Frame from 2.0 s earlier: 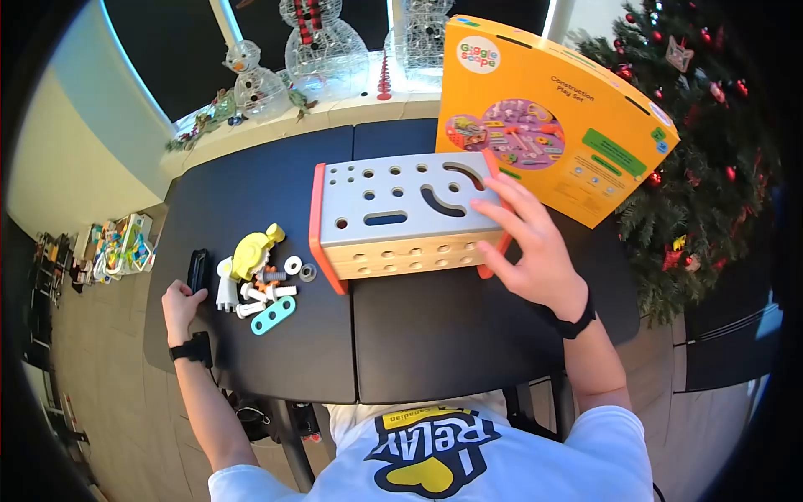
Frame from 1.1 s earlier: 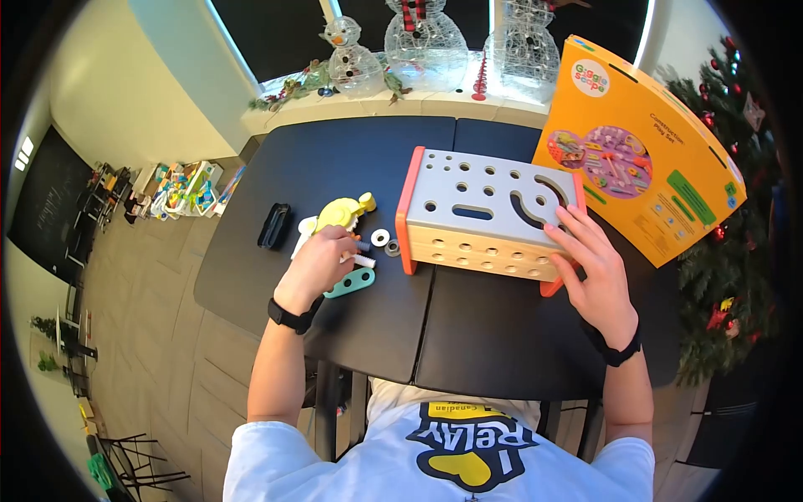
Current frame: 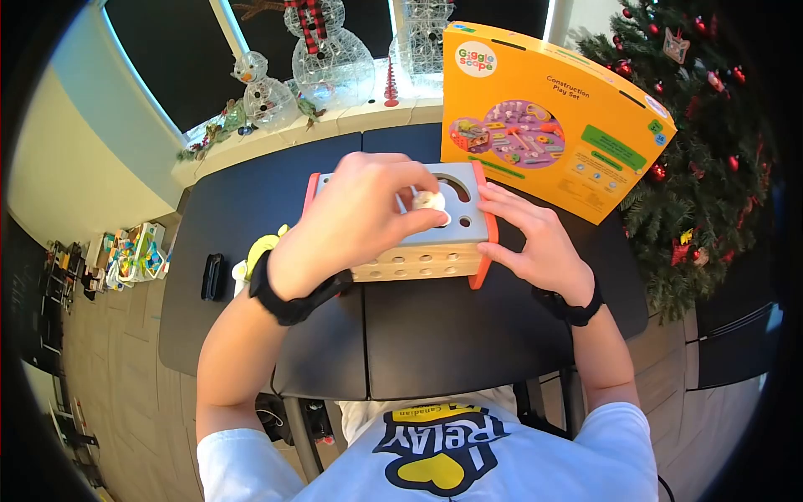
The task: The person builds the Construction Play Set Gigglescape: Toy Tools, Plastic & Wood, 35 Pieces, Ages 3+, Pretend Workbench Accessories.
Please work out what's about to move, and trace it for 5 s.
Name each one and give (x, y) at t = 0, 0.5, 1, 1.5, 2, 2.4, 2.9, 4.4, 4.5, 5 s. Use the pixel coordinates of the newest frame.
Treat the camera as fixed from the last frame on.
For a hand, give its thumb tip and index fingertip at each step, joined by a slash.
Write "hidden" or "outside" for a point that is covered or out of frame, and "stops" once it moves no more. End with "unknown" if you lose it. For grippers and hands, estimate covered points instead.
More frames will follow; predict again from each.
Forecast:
wooden toy toolbox with red ends: (408, 232) (403, 234) (402, 241) (402, 241) (400, 240) (400, 242) hidden (401, 244) stops
white toy bolt: (429, 202) (472, 203) (474, 206) (466, 216) (472, 204) (471, 206) (470, 207) (469, 220) (470, 217) (470, 214)
left hand: (439, 221)/(429, 193) (481, 217)/(472, 196) (470, 212)/(485, 194) (465, 204)/(472, 191) (476, 203)/(495, 185) (484, 214)/(490, 202) (479, 217)/(493, 200) (470, 212)/(469, 200) (470, 219)/(481, 207) (467, 211)/(464, 202)

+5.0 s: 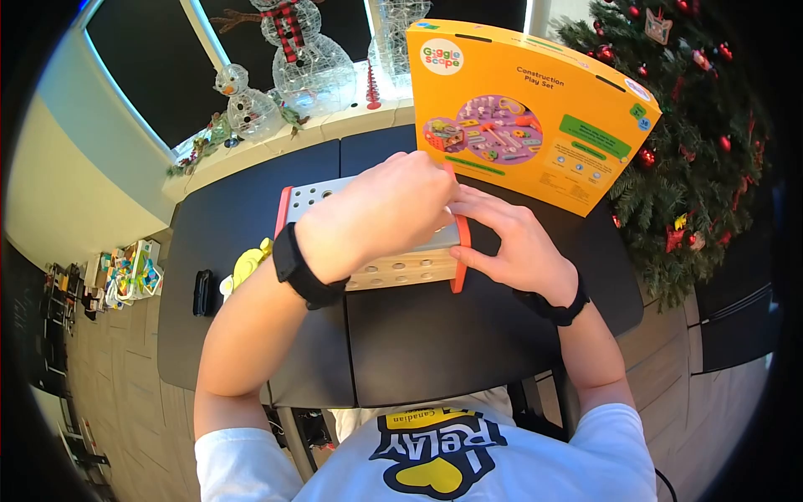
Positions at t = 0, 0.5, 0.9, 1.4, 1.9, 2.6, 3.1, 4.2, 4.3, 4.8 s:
left hand: (434, 217)/(431, 208) (435, 210)/(422, 202) (447, 223)/(454, 214) (453, 228)/(452, 215) (438, 233)/(446, 222) (446, 224)/(452, 210) (448, 221)/(449, 213) (441, 237)/(448, 228) (447, 221)/(450, 211) (439, 243)/(448, 233)

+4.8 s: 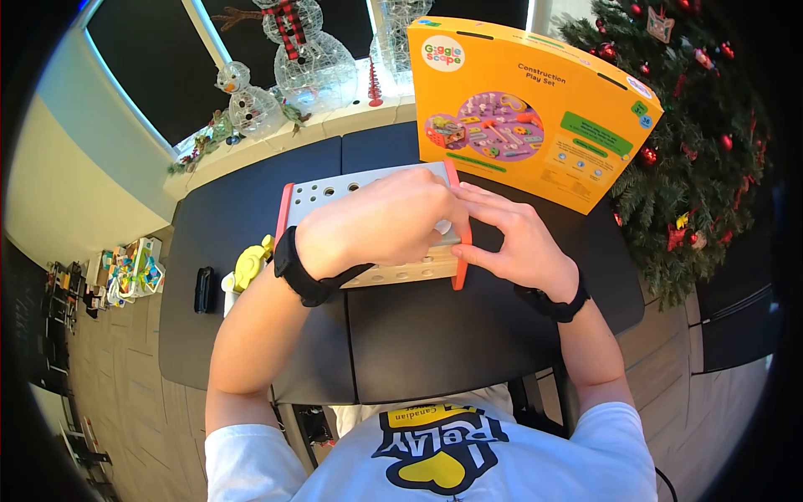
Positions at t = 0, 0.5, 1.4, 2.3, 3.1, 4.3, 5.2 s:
wooden toy toolbox with red ends: (381, 257) (383, 256) (375, 229) (371, 239) (364, 244) (364, 243) (375, 215)
white toy bolt: (443, 227) (443, 228) hidden (418, 267) stops
gray toy bolt: hidden hidden hidden (256, 290) (287, 296) (373, 192) (373, 192)
left hand: (440, 239)/(449, 229) (441, 232)/(447, 218) (437, 229)/(434, 220) (260, 298)/(259, 282) (307, 307)/(296, 284) (297, 264)/(295, 249) (284, 218)/(284, 206)
right hand: (459, 249)/(455, 201) (459, 251)/(455, 201) (461, 253)/(453, 200) (447, 309)/(459, 256) (432, 309)/(429, 252) (430, 326)/(421, 258) (463, 224)/(476, 158)

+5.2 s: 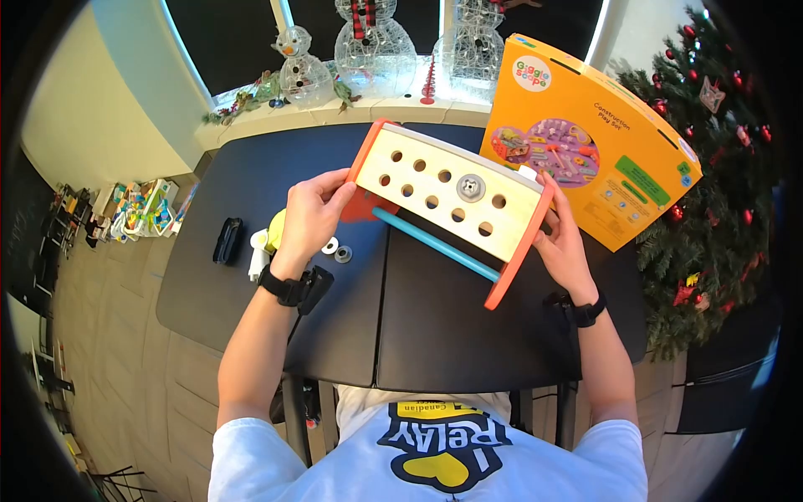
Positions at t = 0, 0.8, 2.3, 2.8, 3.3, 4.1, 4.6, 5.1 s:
wooden toy toolbox with red ends: (445, 203) (452, 219) (451, 233) (449, 222) (442, 217) (435, 206) (435, 206) (447, 223)
gray toy bolt: (470, 188) (470, 188) (470, 188) (470, 188) hidden hidden (418, 185) (429, 200)
gray toy nut: (343, 254) (343, 254) hidden hidden (346, 251) (430, 142) (485, 154) (462, 190)
left hand: (352, 185)/(351, 172) (350, 199)/(357, 166) (383, 284)/(368, 260) (342, 257)/(347, 252) (338, 264)/(351, 251) (442, 172)/(425, 155) (422, 177)/(418, 163) (421, 194)/(414, 195)
right hand: (524, 231)/(545, 175) (532, 231)/(519, 217) (497, 151)/(495, 151) (465, 162)/(456, 142) (432, 180)/(426, 165) (448, 158)/(448, 138) (495, 159)/(498, 146) (465, 218)/(467, 208)

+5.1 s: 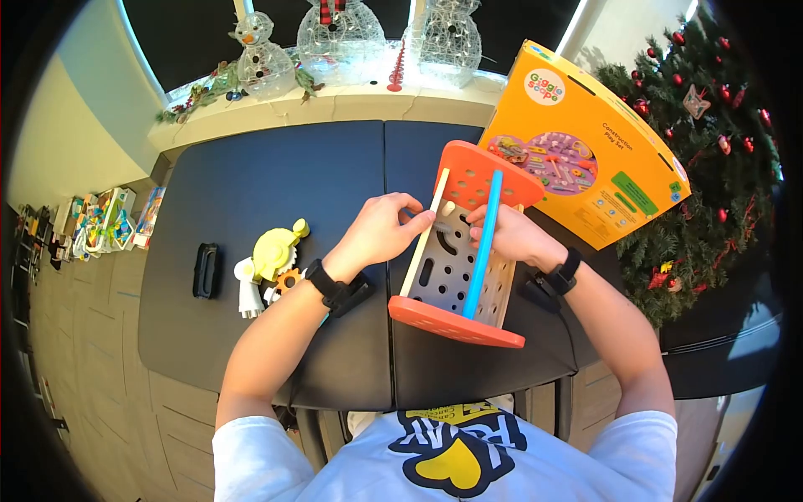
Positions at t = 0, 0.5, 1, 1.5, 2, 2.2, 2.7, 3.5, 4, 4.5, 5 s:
gray toy nut: (478, 216) (451, 235) stops
right hand: (471, 235)/(470, 222) (452, 226)/(450, 227) (453, 229)/(452, 224) (455, 234)/(453, 234) (454, 228)/(451, 227) (452, 234)/(451, 227) (451, 216)/(449, 224) (450, 219)/(448, 229) (449, 222)/(445, 236) (446, 225)/(447, 233) (442, 221)/(446, 230)

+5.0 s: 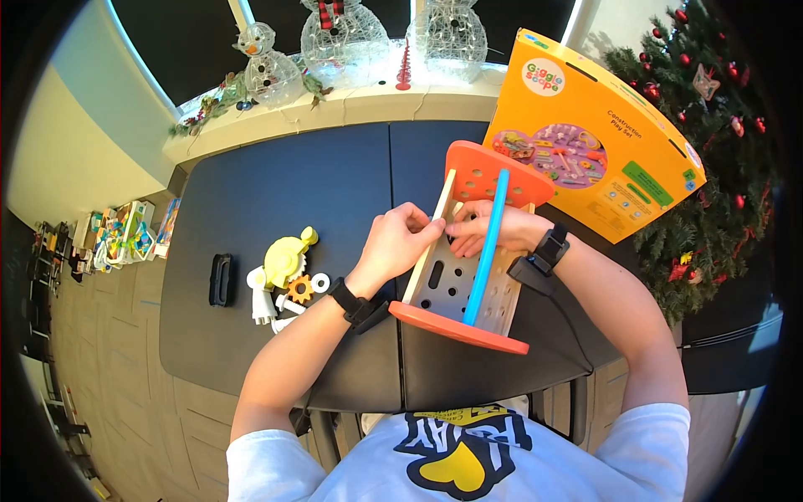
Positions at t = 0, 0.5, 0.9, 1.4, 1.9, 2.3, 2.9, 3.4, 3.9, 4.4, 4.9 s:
right hand: (446, 223)/(453, 231) (449, 209)/(453, 237) (447, 225)/(453, 231) (446, 219)/(453, 229) (449, 207)/(452, 225) (449, 219)/(452, 226) (447, 227)/(453, 226) (446, 220)/(452, 223) (448, 217)/(454, 227) (450, 214)/(450, 232) (447, 225)/(451, 226)

